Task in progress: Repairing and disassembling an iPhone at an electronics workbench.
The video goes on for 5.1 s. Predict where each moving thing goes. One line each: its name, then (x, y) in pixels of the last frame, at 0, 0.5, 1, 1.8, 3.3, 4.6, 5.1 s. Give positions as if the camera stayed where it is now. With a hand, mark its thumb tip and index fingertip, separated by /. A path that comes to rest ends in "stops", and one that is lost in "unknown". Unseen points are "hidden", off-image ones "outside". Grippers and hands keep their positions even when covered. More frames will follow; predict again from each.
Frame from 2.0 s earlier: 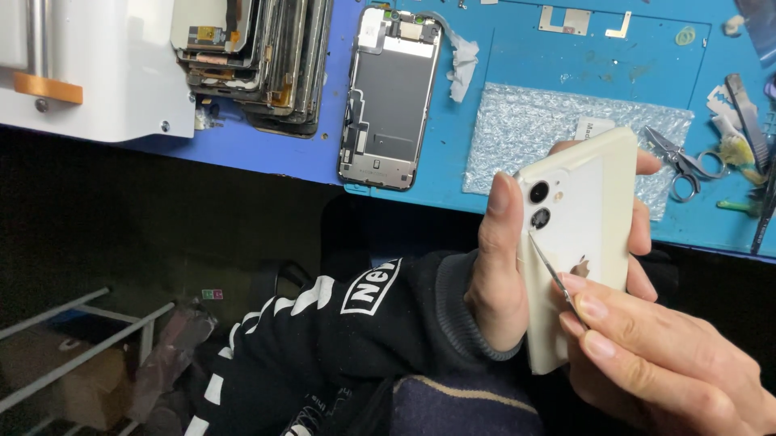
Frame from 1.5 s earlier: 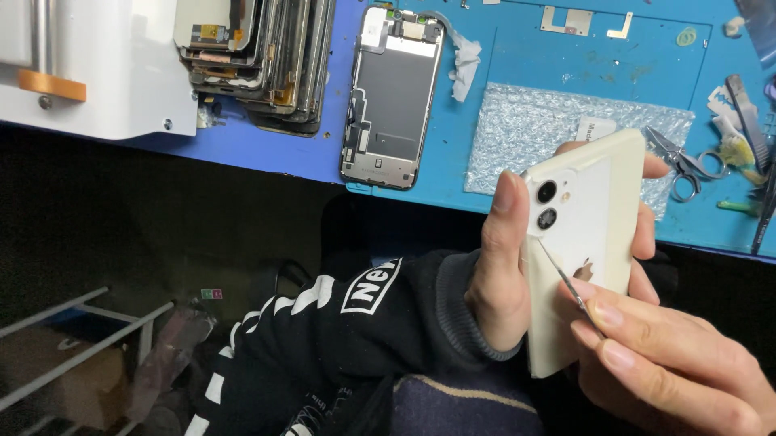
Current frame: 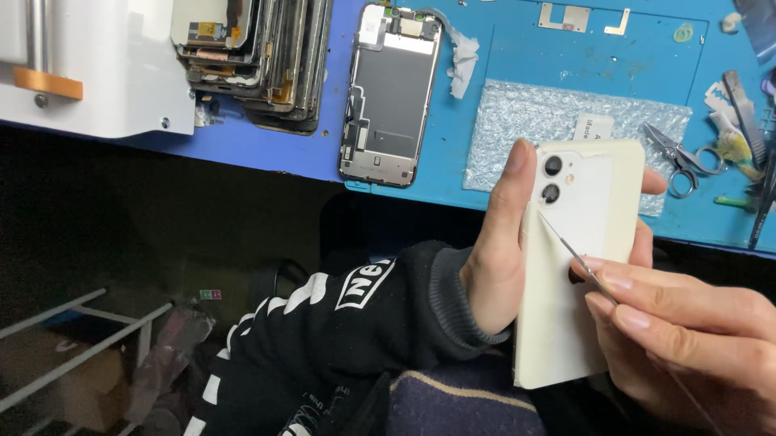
white iPhone body: (578, 260) (580, 261) (576, 261) (574, 264) (583, 276) stops
left hand: (500, 143)/(625, 205) (507, 146)/(633, 210) (506, 144)/(632, 212) (514, 144)/(632, 216) (540, 153)/(641, 231) (534, 157)/(635, 234) (538, 156)/(645, 230)
right hand: (600, 305)/(629, 301) (585, 299)/(628, 295) (569, 325)/(617, 302) (578, 320)/(617, 296) (589, 334)/(628, 313) (618, 368)/(602, 323) (612, 345)/(610, 297)

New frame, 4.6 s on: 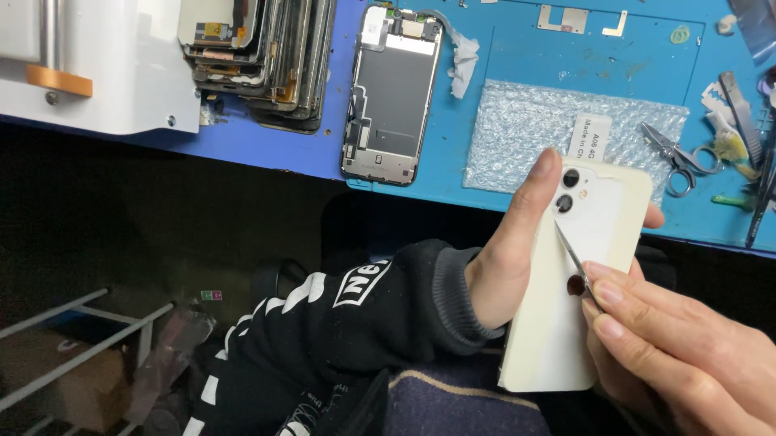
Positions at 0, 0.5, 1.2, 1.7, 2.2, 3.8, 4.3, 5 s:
white iPhone body: (576, 272) (579, 275) (578, 271) (573, 271) (518, 243) (576, 264) stops
steel scalpel: (590, 291) (599, 292) (593, 291) (598, 294) outside (523, 152) stops
black curved tweezers: (763, 196) (763, 196) (763, 196) (763, 196) (763, 196) (770, 308) (730, 266) (725, 258)
left hand: (532, 156)/(632, 232) (537, 155)/(643, 228) (541, 149)/(637, 226) (530, 154)/(631, 229) (442, 130)/(580, 177) (517, 141)/(642, 203) (524, 152)/(637, 196) (530, 155)/(637, 195)
right hand: (617, 364)/(600, 320) (611, 343)/(609, 295) (600, 349)/(611, 306) (618, 359)/(616, 322) (770, 260)/(759, 248) (733, 357)/(767, 299) (696, 256)/(737, 245) (707, 265)/(706, 256)

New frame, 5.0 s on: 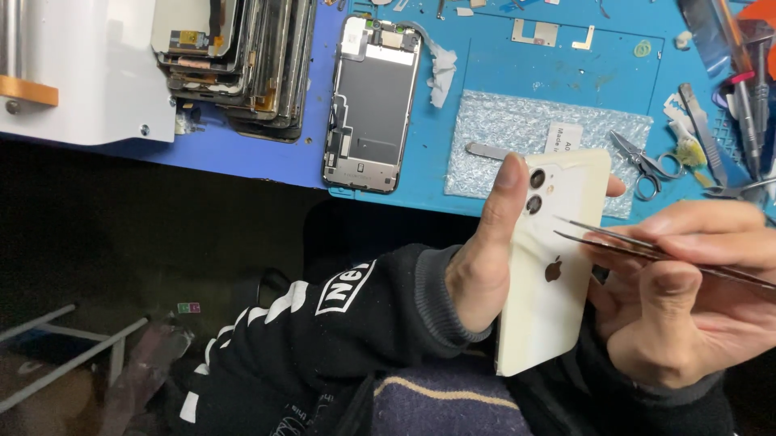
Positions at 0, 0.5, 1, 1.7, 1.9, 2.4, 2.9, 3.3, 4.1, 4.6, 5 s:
white iPhone body: (552, 263) (554, 263) (552, 263) (547, 266) (546, 264) (547, 257) (551, 238) (499, 206) (466, 199) (522, 177) (570, 152)
steel scalpel: (489, 151) (489, 151) (489, 151) (489, 151) (489, 151) (489, 151) (489, 151) (489, 151) (569, 152) outside outside
black curved tweezers: (685, 258) (676, 261) (671, 257) (669, 252) (688, 253) (774, 225) outside outside (616, 172) outside outside
small scrap of masking tape: hidden (527, 223) (527, 223) (533, 210) (555, 203) (713, 203) (696, 212) (668, 185) (612, 104) (708, 131) outside
left hand: (501, 156)/(606, 195) (503, 156)/(601, 200) (504, 160)/(599, 201) (498, 163)/(606, 197) (487, 160)/(607, 196) (460, 137)/(609, 202) (551, 163)/(578, 175) (495, 150)/(516, 131) (463, 165)/(473, 118) (565, 189)/(524, 99) (608, 146)/(540, 89)
right hand: (670, 265)/(670, 254) (647, 240)/(656, 242) (642, 239)/(646, 244) (634, 235)/(647, 235) (670, 243)/(670, 239) outside/(766, 248) outside (774, 203)/outside (578, 180)/(581, 175) (766, 173)/(775, 180) outside

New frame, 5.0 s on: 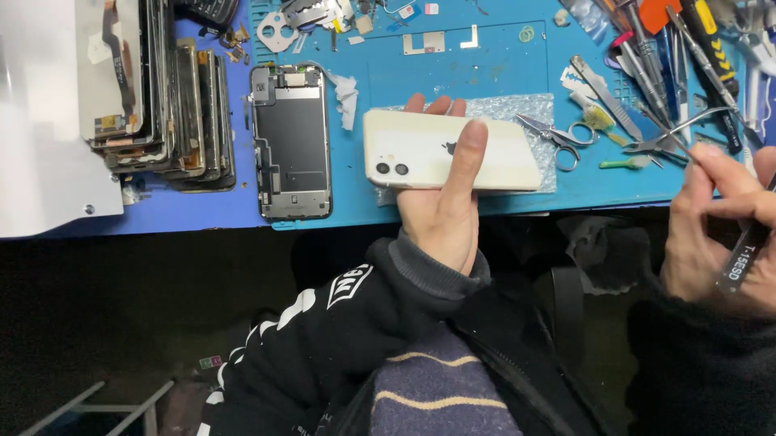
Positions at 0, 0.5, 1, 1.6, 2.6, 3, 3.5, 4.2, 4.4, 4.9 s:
white iPhone body: (451, 150) (462, 144) (467, 150) (477, 142) (465, 147) stops
steel scalpel: (694, 155) (666, 152) (650, 157) (666, 158) (633, 126) (681, 114) (641, 109) stops
black curved tweezers: (754, 233) (745, 207) (731, 200) (741, 217) (665, 167) (715, 140) (636, 249) (676, 289) (766, 135) (721, 123)
small scrap of masking tape: (652, 108) (767, 115) (747, 113) (746, 105) (692, 76) (669, 115) (638, 168) hidden hidden hidden
left hand: (480, 138)/(426, 97) (491, 171)/(424, 102) (491, 184)/(433, 106) (476, 195)/(469, 156) (405, 229)/(408, 197) (446, 248)/(451, 225) (530, 205)/(534, 116) (513, 259)/(524, 242) (482, 268)/(496, 262) (438, 260)/(446, 250)
right hand: (699, 204)/(695, 204) (674, 177)/(694, 194) (660, 202)/(683, 210) (668, 195)/(675, 178) (621, 134)/(640, 138) (690, 125)/(705, 112) (585, 245)/(598, 228) (649, 297)/(648, 273) (710, 156)/(712, 138) (711, 157)/(694, 129)

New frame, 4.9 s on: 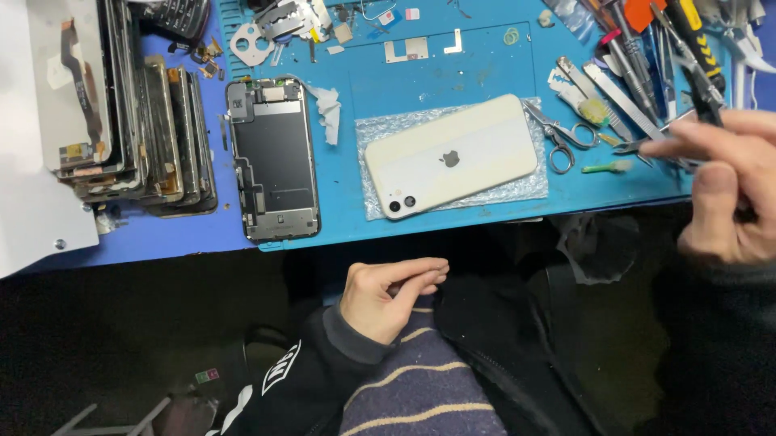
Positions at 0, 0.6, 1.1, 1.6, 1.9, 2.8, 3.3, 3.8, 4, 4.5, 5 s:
white iPhone body: (451, 157) (451, 157) (451, 157) (451, 157) (457, 169) (486, 129) (444, 342) (442, 352) (452, 357) (450, 359) (456, 366)
black curved tweezers: (715, 127) hidden hidden (651, 124) stops
left hand: (434, 273)/(441, 262) (352, 261)/(362, 248) (295, 268)/(287, 266) (348, 268)/(351, 263) (373, 269)/(362, 280) (432, 320)/(429, 272) (359, 256)/(461, 224) (384, 253)/(474, 263) (393, 252)/(491, 264) (389, 254)/(487, 305) (400, 259)/(498, 316)
right hand: (706, 162)/(688, 132) (763, 183)/(741, 127) (671, 142)/(683, 105) (466, 212)/(419, 147) (464, 206)/(421, 142) (499, 168)/(477, 94) (452, 344)/(486, 219) (497, 324)/(485, 246) (525, 258)/(515, 225) (489, 273)/(494, 274) (486, 282)/(487, 285)

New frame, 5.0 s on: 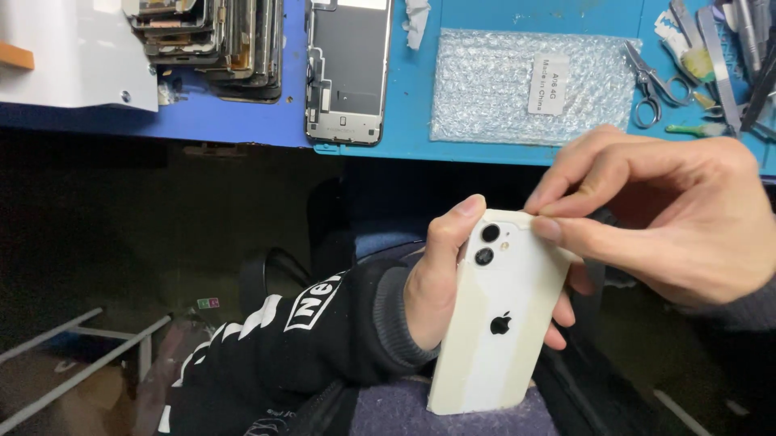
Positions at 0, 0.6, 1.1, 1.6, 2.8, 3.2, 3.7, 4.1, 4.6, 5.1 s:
white iPhone body: (501, 312) (500, 316) (503, 319) (509, 320) (514, 320) (514, 324) (516, 324) (503, 322) (505, 323) (514, 325)
left hand: (465, 189)/(558, 265) (470, 195)/(556, 264) (476, 203)/(562, 276) (480, 202)/(565, 277) (472, 207)/(568, 278) (473, 211)/(566, 286) (474, 216)/(565, 293) (455, 213)/(568, 261) (465, 212)/(557, 292) (467, 220)/(558, 301)
right hand: (557, 224)/(558, 227) (554, 229)/(565, 228) (549, 228)/(550, 222) (537, 227)/(536, 214) (543, 222)/(549, 213) (551, 227)/(562, 229) (548, 226)/(563, 232) (586, 215)/(582, 211) (525, 228)/(529, 227) (520, 229)/(527, 229)

